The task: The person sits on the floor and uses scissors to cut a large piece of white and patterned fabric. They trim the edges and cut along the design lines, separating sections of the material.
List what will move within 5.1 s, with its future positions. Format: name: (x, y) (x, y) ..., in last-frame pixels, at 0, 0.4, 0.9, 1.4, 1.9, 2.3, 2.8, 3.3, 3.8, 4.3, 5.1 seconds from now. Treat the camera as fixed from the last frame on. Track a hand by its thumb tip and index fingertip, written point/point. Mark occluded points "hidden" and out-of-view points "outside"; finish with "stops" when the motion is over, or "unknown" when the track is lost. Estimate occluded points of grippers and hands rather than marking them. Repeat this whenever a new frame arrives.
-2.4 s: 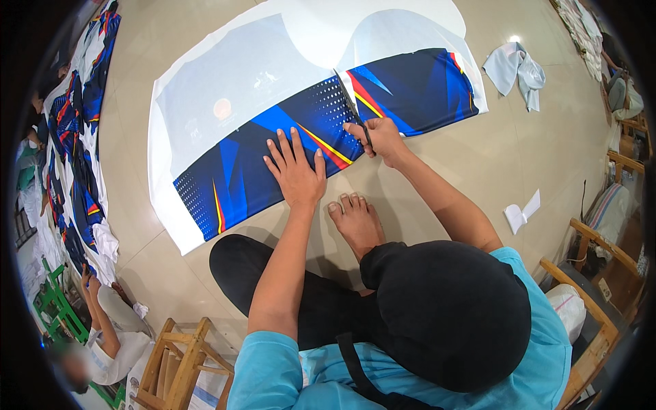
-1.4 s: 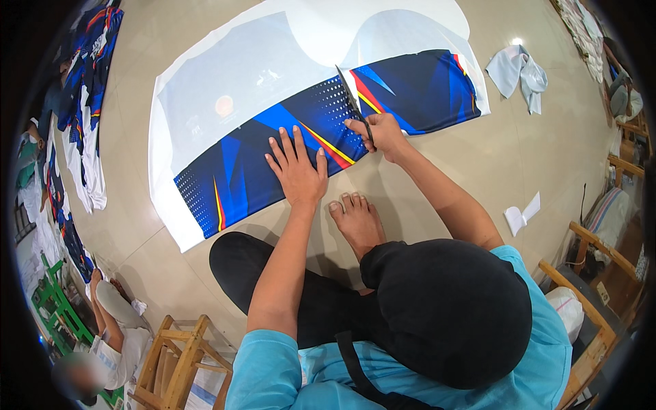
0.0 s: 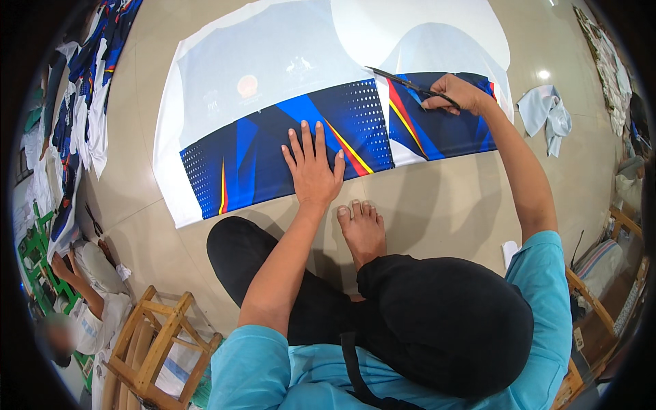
black scissors: (415, 88) (416, 88) (407, 90) (403, 88) (398, 91) (395, 94) (387, 90) (380, 90) (375, 87) (368, 82) (360, 75)
right hand: (423, 106)/(440, 108) (423, 105)/(444, 105) (410, 108)/(430, 113) (408, 107)/(428, 111) (400, 111)/(422, 118) (393, 112)/(416, 119) (384, 106)/(401, 115) (372, 105)/(387, 115) (364, 101)/(380, 112) (356, 93)/(373, 107) (347, 86)/(362, 100)

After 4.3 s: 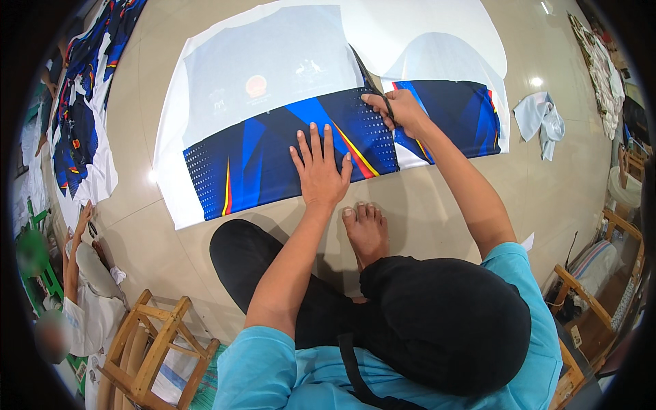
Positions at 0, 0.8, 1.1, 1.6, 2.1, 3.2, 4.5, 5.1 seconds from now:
black scissors: (374, 87) (367, 80) (365, 79) (362, 77) (357, 69) (352, 59) (346, 49) (347, 43)
right hand: (363, 97)/(378, 111) (354, 91)/(368, 105) (351, 87)/(365, 100) (348, 86)/(361, 100) (343, 77)/(355, 91) (335, 65)/(345, 79) (331, 56)/(341, 69) (331, 49)/(340, 62)

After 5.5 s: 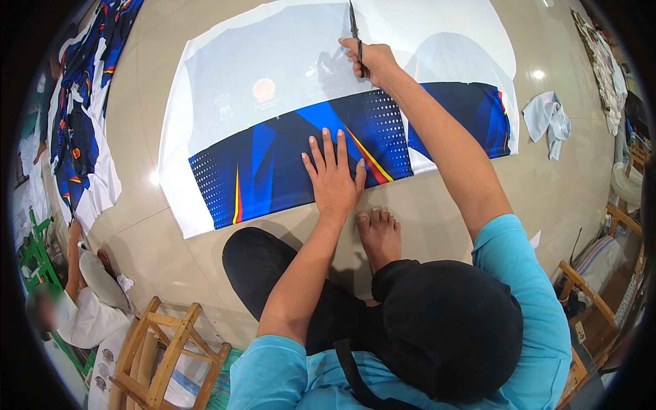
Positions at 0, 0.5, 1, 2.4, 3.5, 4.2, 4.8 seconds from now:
black scissors: (356, 35) (354, 34) (354, 25) (439, 37) (475, 144) (460, 54) (485, 82)
large white and blue printed fabric panel: (283, 114) hidden hidden (286, 112) (317, 116) (343, 103) (400, 88)
smaller white and blue sleeve fabric piece: (449, 82) (449, 82) (449, 82) (450, 86) (506, 230) stops
right hand: (339, 41)/(349, 55) (336, 41)/(348, 53) (338, 34)/(348, 44) (432, 56)/(454, 52) (464, 160)/(475, 159) (459, 71)/(462, 65) (478, 101)/(492, 99)

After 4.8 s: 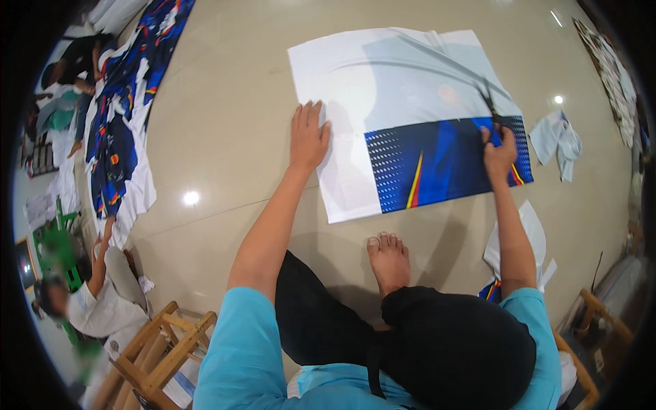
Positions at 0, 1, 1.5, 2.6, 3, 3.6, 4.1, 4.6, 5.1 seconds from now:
black scissors: (492, 110) (442, 130) (466, 118) (470, 127) (437, 218) (399, 238) (397, 238) stops
left hand: (330, 125)/(320, 105) (336, 140)/(334, 134) (352, 154)/(339, 129) (356, 165)/(342, 139) (363, 186)/(343, 158) (357, 218)/(355, 213) (381, 204)/(384, 210) stops
right hand: (486, 129)/(500, 126) (442, 150)/(458, 143) (457, 133)/(479, 128) (461, 144)/(481, 141) (423, 238)/(429, 246) (395, 249)/(397, 258) (388, 252)/(394, 262) stops

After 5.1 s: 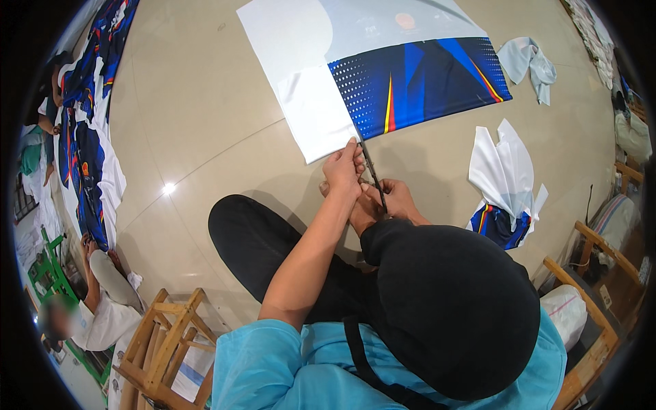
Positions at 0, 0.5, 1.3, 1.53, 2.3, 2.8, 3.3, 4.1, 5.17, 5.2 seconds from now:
black scissors: (372, 172) (373, 173) (372, 166) (372, 165) (371, 161) (370, 159) (370, 160) (370, 158) (365, 149) (365, 148)
left hand: (353, 139)/(355, 147) (353, 137)/(356, 146) (354, 138)/(356, 149) (355, 138)/(356, 148) (354, 140)/(355, 149) (352, 140)/(354, 149) (341, 140)/(347, 149) stops
right hand: (364, 186)/(375, 198) (365, 188)/(376, 198) (361, 174)/(375, 189) (361, 175)/(374, 189) (361, 169)/(370, 184) (361, 169)/(369, 184) (360, 171)/(371, 185) (361, 171)/(372, 186) (356, 158)/(368, 172) (355, 156)/(367, 171)

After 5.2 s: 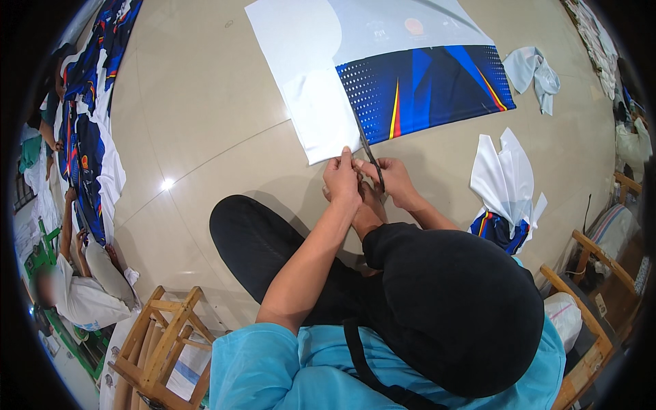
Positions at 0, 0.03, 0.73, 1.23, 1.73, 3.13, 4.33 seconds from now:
black scissors: (369, 153) (369, 152) (368, 145) (367, 143) (367, 143) (365, 134) (359, 112)
right hand: (360, 161)/(371, 176) (360, 160)/(370, 175) (359, 152)/(364, 166) (356, 151)/(364, 165) (355, 150)/(365, 164) (351, 140)/(366, 151) (343, 118)/(357, 132)

